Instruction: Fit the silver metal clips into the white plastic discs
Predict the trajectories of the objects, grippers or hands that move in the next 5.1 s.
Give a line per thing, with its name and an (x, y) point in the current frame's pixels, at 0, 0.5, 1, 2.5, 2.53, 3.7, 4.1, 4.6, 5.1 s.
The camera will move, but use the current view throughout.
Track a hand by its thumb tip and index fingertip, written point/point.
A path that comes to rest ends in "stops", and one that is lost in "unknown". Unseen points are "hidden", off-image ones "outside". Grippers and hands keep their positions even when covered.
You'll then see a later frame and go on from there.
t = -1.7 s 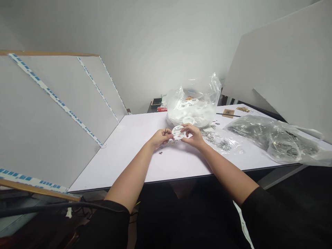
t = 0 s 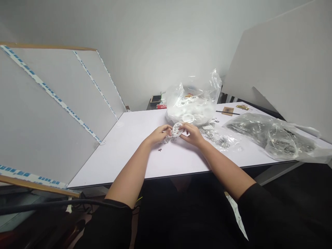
white plastic disc: (177, 130) (180, 138) (180, 138) (180, 140) (180, 140) (178, 132) (180, 134) (179, 136) (179, 137)
left hand: (173, 130)/(173, 132) (173, 141)/(176, 140) (172, 141)/(176, 141) (170, 140)/(172, 144) (171, 140)/(173, 144) (176, 131)/(174, 132) (178, 133)/(175, 134) stops
right hand: (181, 134)/(179, 130) (182, 142)/(178, 137) (182, 143)/(179, 139) (181, 144)/(179, 141) (181, 143)/(179, 141) (178, 129)/(179, 135) (177, 131)/(179, 134) (178, 132)/(179, 132) (179, 131)/(178, 133)

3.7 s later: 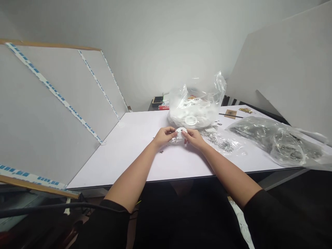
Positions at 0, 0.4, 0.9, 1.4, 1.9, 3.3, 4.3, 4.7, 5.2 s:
white plastic disc: (181, 134) (183, 136) (182, 138) (182, 139) (181, 134) (182, 136) (196, 124) (200, 91) hidden
left hand: (180, 133)/(177, 134) (181, 135)/(178, 136) (182, 136)/(179, 138) (181, 136)/(178, 138) (178, 132)/(175, 134) (178, 137)/(175, 138) (174, 128)/(173, 131) (167, 127)/(167, 127) (125, 125)/(118, 123)
right hand: (181, 131)/(182, 137) (180, 133)/(182, 136) (182, 134)/(181, 134) (182, 133)/(181, 135) (179, 136)/(179, 133) (180, 139)/(178, 133) (190, 125)/(193, 122) (199, 95)/(200, 90) (186, 114)/(184, 108)

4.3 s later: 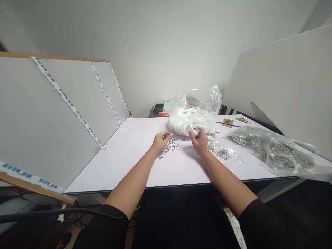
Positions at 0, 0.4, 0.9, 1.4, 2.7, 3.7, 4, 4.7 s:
white plastic disc: (195, 131) (198, 101) hidden hidden hidden hidden hidden hidden
white plastic disc: hidden hidden hidden hidden (181, 135) (180, 137) (178, 138) (179, 142)
left hand: (174, 135)/(172, 137) (167, 133)/(167, 134) (126, 131)/(120, 128) unknown
right hand: (189, 132)/(192, 129) (197, 105)/(199, 100) (186, 122)/(184, 116) (182, 134)/(180, 128) (181, 135)/(181, 138) (177, 138)/(178, 138) (178, 139)/(176, 140) (177, 142)/(179, 141)

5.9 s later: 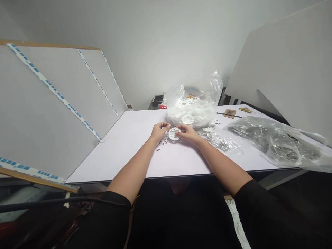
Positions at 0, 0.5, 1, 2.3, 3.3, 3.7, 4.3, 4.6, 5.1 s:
white plastic disc: (174, 133) (174, 132) (174, 129) (174, 130) (174, 129) (175, 133) (180, 137) stops
left hand: (172, 125)/(169, 126) (172, 124)/(169, 126) (169, 124)/(166, 126) (172, 128)/(169, 128) (174, 129)/(170, 128) (171, 133)/(171, 131) (173, 139)/(177, 140) stops
right hand: (174, 134)/(175, 130) (175, 134)/(175, 129) (175, 130)/(176, 127) (175, 132)/(176, 129) (173, 138)/(172, 121) (173, 141)/(171, 125) (180, 146)/(175, 136) (180, 145)/(178, 137) (180, 145)/(178, 137)

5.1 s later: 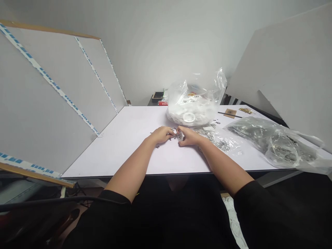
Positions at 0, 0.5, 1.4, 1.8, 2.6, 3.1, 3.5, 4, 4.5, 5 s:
white plastic disc: (180, 135) (180, 136) (182, 135) (182, 135) (182, 128) (179, 125) stops
left hand: (173, 137)/(176, 138) (171, 139)/(172, 140) (175, 138)/(177, 140) (171, 138)/(174, 141) (177, 134)/(179, 130) (178, 128)/(175, 128) (178, 130)/(175, 129) (177, 131)/(172, 130) (175, 129)/(173, 128) (167, 136)/(169, 136)
right hand: (180, 143)/(178, 135) (179, 144)/(179, 135) (180, 143)/(180, 134) (180, 143)/(180, 134) (178, 128)/(182, 127) (182, 122)/(178, 129) (181, 122)/(177, 129) (179, 123)/(178, 130) (179, 122)/(180, 131) (181, 122)/(184, 131)

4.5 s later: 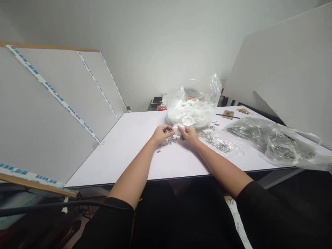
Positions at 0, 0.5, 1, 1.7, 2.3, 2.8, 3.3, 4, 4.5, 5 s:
left hand: (175, 133)/(173, 132) (168, 140)/(169, 140) (167, 140)/(167, 141) (171, 129)/(170, 129) (171, 128)/(170, 128) (172, 132)/(171, 131) (171, 133)/(171, 133) (173, 133)/(171, 133) (175, 135)/(171, 133) (176, 135)/(171, 133)
right hand: (179, 126)/(180, 134) (180, 126)/(184, 135) (180, 126)/(183, 135) (179, 129)/(177, 131) (178, 132)/(175, 131) (178, 131)/(176, 126) (176, 133)/(174, 128) (178, 131)/(176, 126) stops

